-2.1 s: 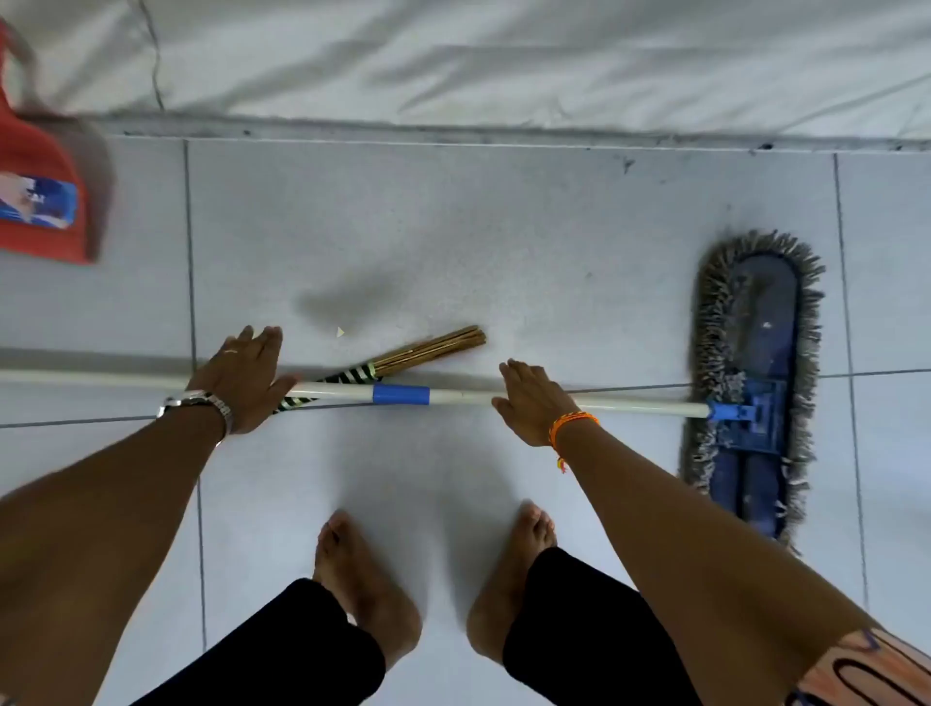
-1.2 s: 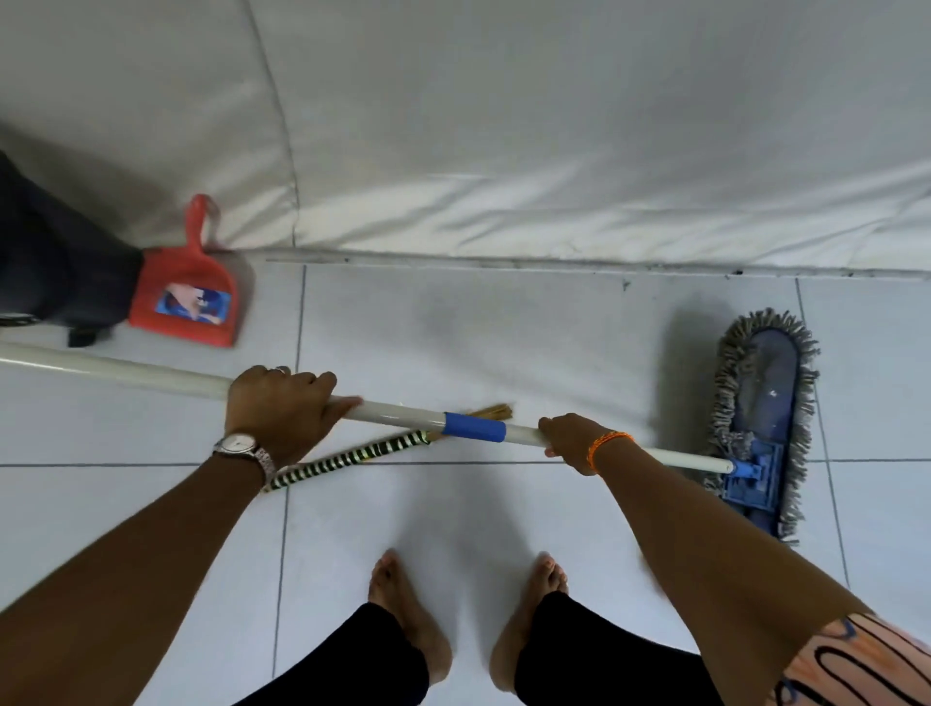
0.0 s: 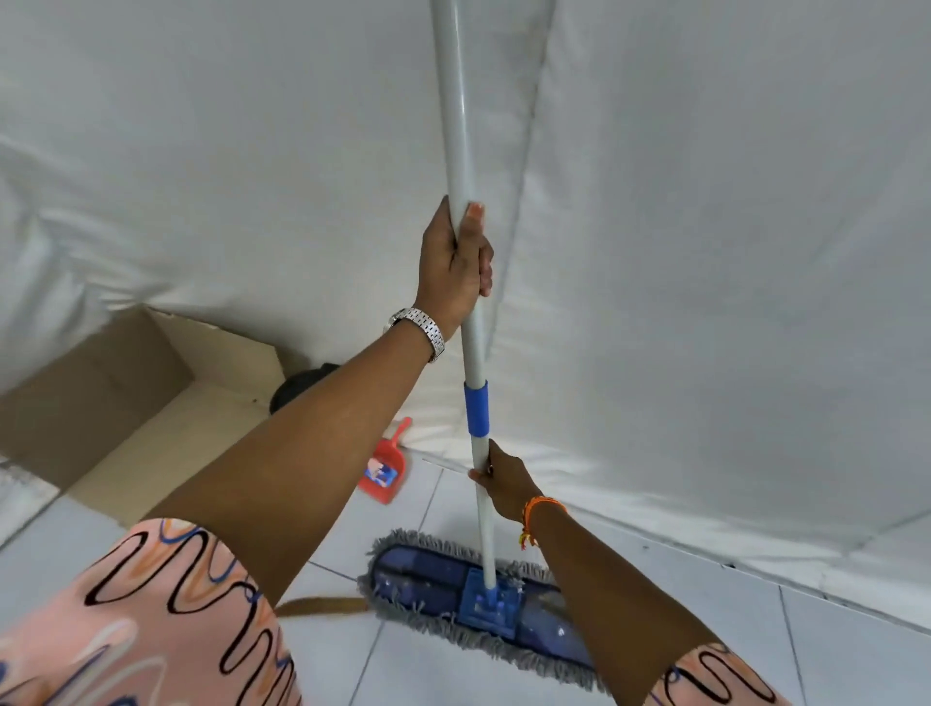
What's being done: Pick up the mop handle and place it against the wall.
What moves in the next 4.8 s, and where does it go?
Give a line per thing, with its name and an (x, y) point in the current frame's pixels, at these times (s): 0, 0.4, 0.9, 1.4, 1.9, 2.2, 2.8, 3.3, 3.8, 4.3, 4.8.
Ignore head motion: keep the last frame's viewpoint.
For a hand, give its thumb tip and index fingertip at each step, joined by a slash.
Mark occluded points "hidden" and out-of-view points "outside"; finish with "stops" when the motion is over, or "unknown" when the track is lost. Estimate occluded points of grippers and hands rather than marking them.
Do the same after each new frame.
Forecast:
blue flat mop with white handle: (477, 409) (217, 389) (15, 331) outside (10, 257) (71, 269) (148, 277) (175, 273) stops
left hand: (462, 204)/(460, 231) (113, 127)/(139, 171) outside outside outside (5, 152)/(12, 175) (116, 178)/(113, 196) (151, 175)/(156, 193) (129, 210)/(126, 204) (146, 362)/(155, 352) (233, 505)/(239, 489)
right hand: (461, 471)/(467, 465) (241, 448)/(252, 434) (70, 396)/(90, 384) (0, 328)/(16, 327) (49, 299)/(58, 294) (102, 304)/(105, 302) (165, 306)/(168, 303) (184, 309)/(183, 302) (192, 303)/(212, 297) (203, 472)/(236, 466) outside/(352, 689)

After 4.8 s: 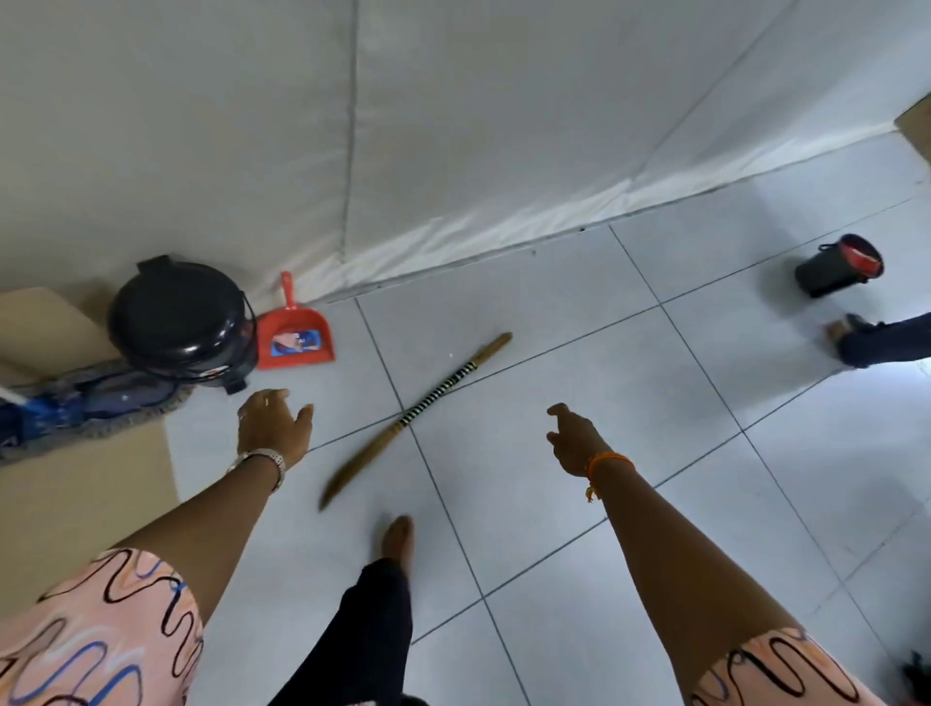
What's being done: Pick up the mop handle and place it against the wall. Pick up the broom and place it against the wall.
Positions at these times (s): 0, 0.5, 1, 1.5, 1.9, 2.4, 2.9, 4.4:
straw broom with striped grip: (416, 410) (416, 410) (416, 410) (424, 412) (422, 373) (378, 240) outside outside
left hand: (315, 409)/(294, 400) (431, 361)/(408, 352) (453, 389)/(434, 381) (435, 415)/(428, 406) (432, 371)/(427, 366) (382, 268)/(372, 261) outside outside
right hand: (557, 437)/(554, 411) (578, 349)/(581, 347) (508, 355)/(512, 360) (477, 363)/(480, 365) (473, 312)/(477, 315) (384, 96)/(385, 82) outside outside

